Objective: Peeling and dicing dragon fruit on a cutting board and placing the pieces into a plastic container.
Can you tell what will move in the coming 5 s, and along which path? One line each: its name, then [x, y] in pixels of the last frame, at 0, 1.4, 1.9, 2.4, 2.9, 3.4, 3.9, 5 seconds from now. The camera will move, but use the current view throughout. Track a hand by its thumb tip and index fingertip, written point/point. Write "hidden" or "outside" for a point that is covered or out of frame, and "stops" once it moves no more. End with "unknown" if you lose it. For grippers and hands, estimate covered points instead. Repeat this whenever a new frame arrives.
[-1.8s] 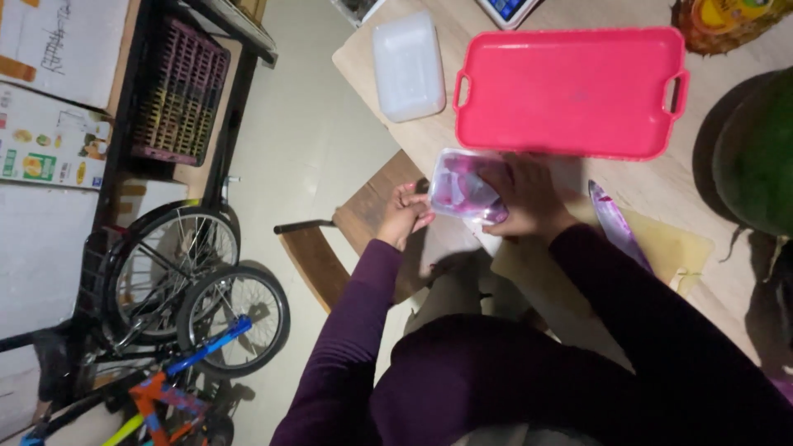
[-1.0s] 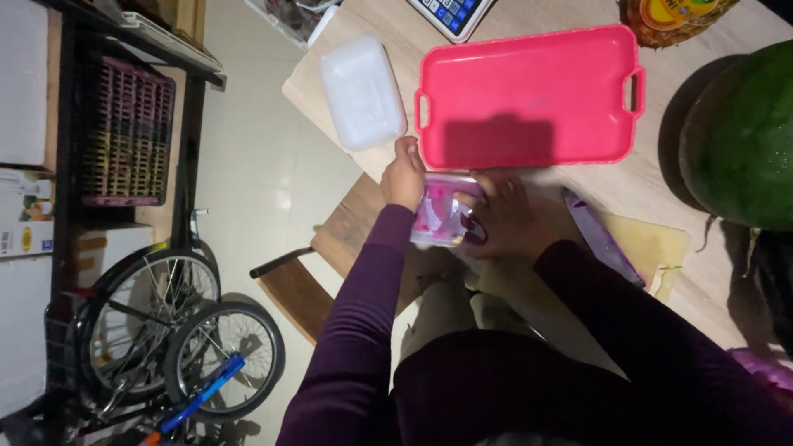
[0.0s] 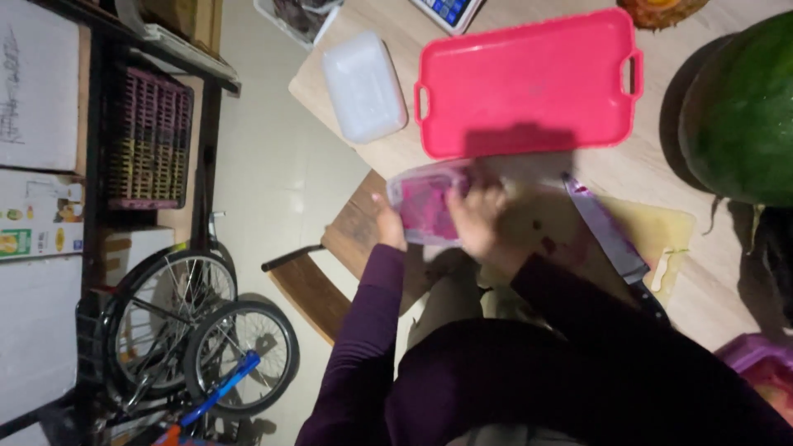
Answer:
clear container of diced dragon fruit: [436, 204] [450, 174] stops
empty clear plastic container: [364, 87] [347, 74] [345, 76] [358, 83] [352, 84] [419, 188] [427, 184] [441, 149]
red-pink tray with handles: [527, 85] [527, 85] [527, 85] [527, 85] [527, 85] [527, 85] [520, 83] [553, 82]
left hand: [374, 191]/[381, 198] [383, 172]/[372, 166] [380, 174]/[368, 162] [381, 188]/[376, 182] [332, 195]/[331, 186] [351, 221]/[353, 213] [336, 199]/[347, 191] [383, 193]/[405, 191]
right hand: [459, 186]/[462, 173] [386, 73]/[378, 50] [383, 70]/[375, 47] [404, 66]/[402, 51] [391, 62]/[390, 43] [433, 147]/[441, 119] [503, 39]/[496, 13] [484, 150]/[475, 119]

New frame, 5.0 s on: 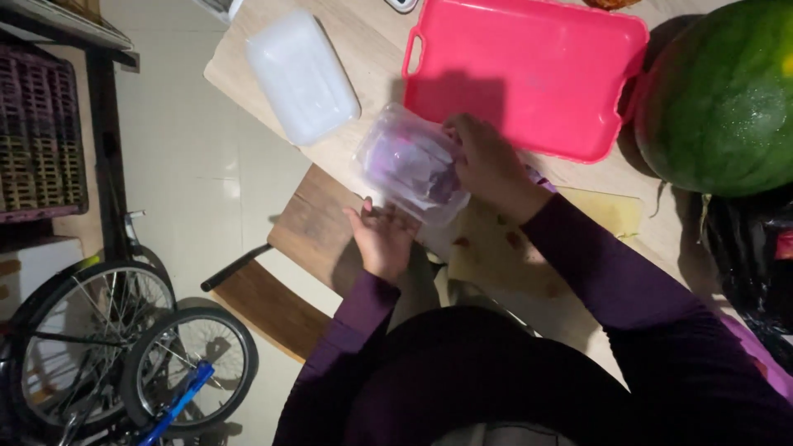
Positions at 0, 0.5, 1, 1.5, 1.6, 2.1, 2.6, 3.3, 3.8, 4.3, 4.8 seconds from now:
black-handled kitchen knife: [540, 181] [540, 181] [540, 181] [540, 181] [540, 181] [540, 181] [543, 207] [590, 260] [562, 260] [555, 270] [530, 232]
dragon fruit (whole, then cut to a wedge): hidden [736, 376] [736, 376] [744, 394] [755, 391] [760, 395] [548, 262] [567, 253] [583, 264] [576, 259] [570, 255]
left hand: [348, 209]/[372, 203] [339, 237]/[367, 221] [747, 342]/[743, 318] [722, 426]/[786, 369] [739, 430]/[789, 372] [775, 416]/[762, 378] [543, 268]/[519, 234] [588, 278]/[546, 234] [586, 307]/[572, 243] [576, 302]/[562, 241] [568, 298]/[555, 237]
right hand: [459, 159]/[448, 125] [548, 178]/[556, 131] outside outside outside outside [599, 302]/[609, 274] [635, 363]/[637, 348] [610, 353]/[615, 347] [611, 359]/[625, 347] [577, 313]/[593, 304]

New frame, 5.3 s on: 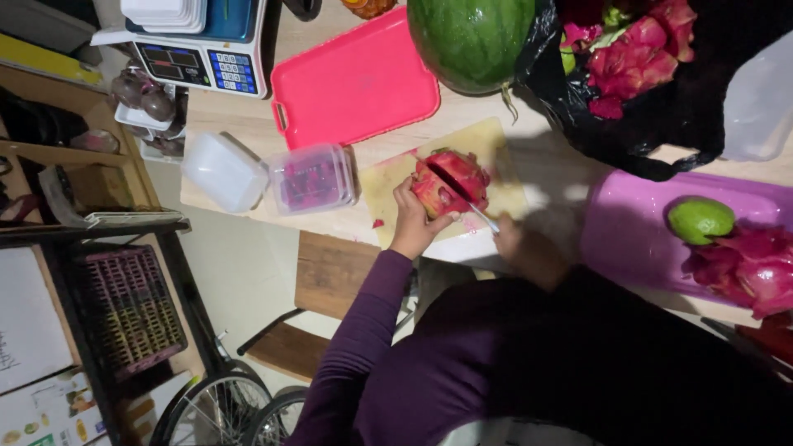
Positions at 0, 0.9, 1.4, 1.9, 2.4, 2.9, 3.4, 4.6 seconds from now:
black-handled kitchen knife: [468, 206] [445, 197] [450, 207] [439, 222] [437, 227] [424, 217] [434, 221] [415, 213]
dragon fruit (whole, then cut to a wedge): [446, 183] [410, 210] [417, 208] [417, 207] [414, 208] [406, 215] [400, 226] [391, 226]
dragon fruit half: hidden [461, 173] [481, 170] [493, 159] stops
left hand: [458, 220]/[417, 179] [375, 216]/[377, 210] [384, 212]/[383, 205] [384, 216]/[377, 204] [381, 217]/[378, 199] [378, 218]/[377, 200] [371, 228]/[369, 214] [337, 231]/[377, 215]
right hand: [492, 237]/[500, 226] [476, 227]/[487, 217] [488, 222]/[501, 225] [483, 247]/[495, 241] [480, 259]/[490, 249] [461, 245]/[465, 231] [468, 239]/[474, 224] [464, 229]/[464, 223]

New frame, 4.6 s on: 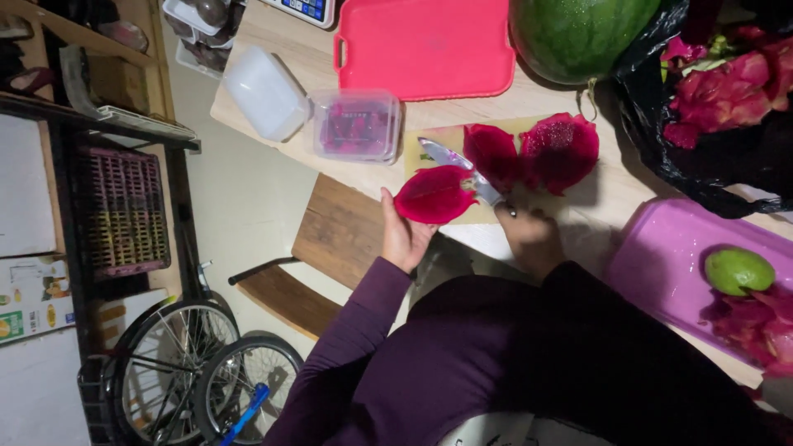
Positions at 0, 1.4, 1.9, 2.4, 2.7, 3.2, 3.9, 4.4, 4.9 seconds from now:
black-handled kitchen knife: [477, 183] [502, 199] stops
dragon fruit (whole, then cut to a wedge): [435, 195] [576, 141] [573, 143] [570, 145] [596, 122] [555, 143] [556, 147] [561, 159] [588, 122]
left hand: [381, 184]/[423, 180] [541, 98]/[587, 100] unknown
right hand: [504, 218]/[506, 212] [645, 150]/[638, 139] unknown

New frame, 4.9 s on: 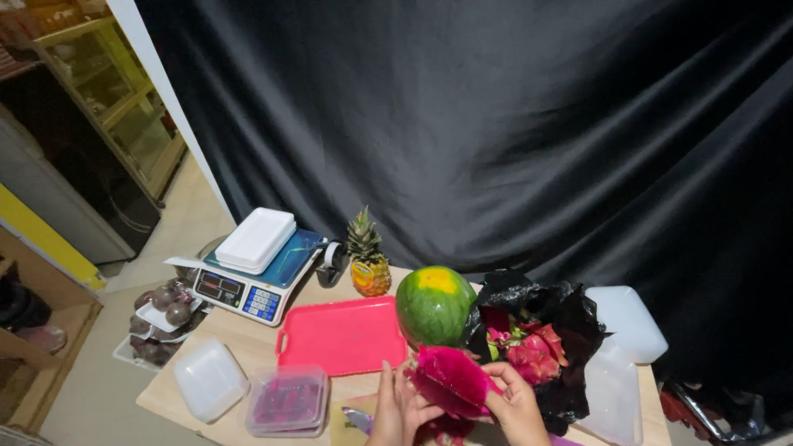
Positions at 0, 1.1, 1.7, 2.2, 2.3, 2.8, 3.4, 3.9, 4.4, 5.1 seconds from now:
black-handled kitchen knife: [363, 422] [363, 422] [363, 422] [363, 422] [363, 422] [363, 422] [363, 422] [363, 422] outside outside
dragon fruit (whole, then cut to a wedge): [452, 380] [440, 418] [449, 404] [442, 394] [442, 393] [435, 392] [406, 408] [382, 412] [314, 420] [311, 405]
left hand: [385, 361]/[426, 352] [412, 373]/[446, 383] [396, 364]/[416, 363] [397, 366]/[437, 370] [398, 359]/[438, 371] [385, 356]/[431, 364] [351, 389]/[394, 379] [332, 378]/[381, 380] [277, 415]/[310, 409] [281, 410]/[310, 399]
right hand: [475, 386]/[478, 375] [460, 412]/[445, 398] [477, 415]/[457, 396] [465, 390]/[458, 363] [473, 394]/[458, 355] [451, 391]/[445, 358] [423, 402]/[417, 373] [402, 405]/[386, 384] outside outside

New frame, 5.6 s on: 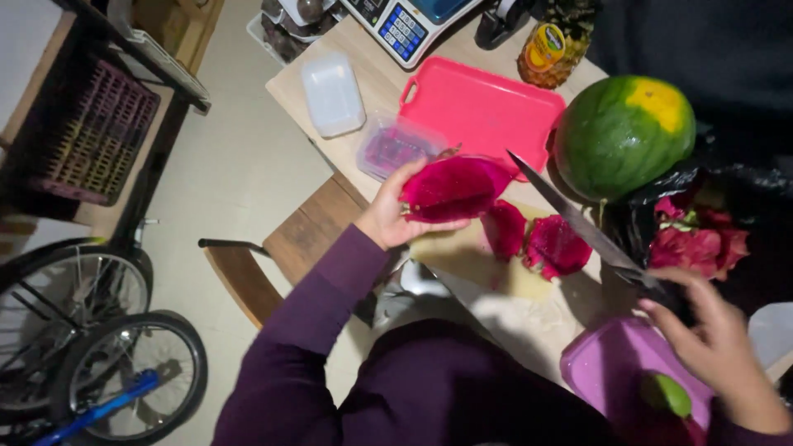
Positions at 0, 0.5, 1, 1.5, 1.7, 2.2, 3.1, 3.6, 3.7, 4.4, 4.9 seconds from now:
black-handled kitchen knife: [597, 239] [614, 252] [596, 253] [591, 251] [599, 249] [631, 251] [471, 201] [450, 188] [449, 187] [453, 200] [458, 195]
dragon fruit (whole, then cut to a wedge): [455, 188] [478, 210] [492, 216] [492, 214] [492, 214] [485, 212] [369, 168] [377, 152] [379, 151] [381, 158] [381, 157]
left hand: [427, 162]/[459, 154] [462, 168]/[489, 190] [478, 175]/[492, 200] [478, 174]/[497, 199] [474, 173]/[494, 197] [465, 179]/[488, 197] [342, 150]/[362, 152] [355, 139]/[372, 143] [357, 136]/[373, 142] [363, 134]/[378, 151] [363, 135]/[376, 151]
right hand: [646, 308]/[653, 277] [710, 317]/[691, 274] [722, 314]/[683, 273] [707, 300]/[667, 270] [695, 295]/[665, 263] [736, 293]/[658, 257] [506, 244]/[500, 217] [489, 227]/[481, 203] [486, 222]/[480, 198] [471, 226]/[479, 219] [481, 226]/[483, 228]

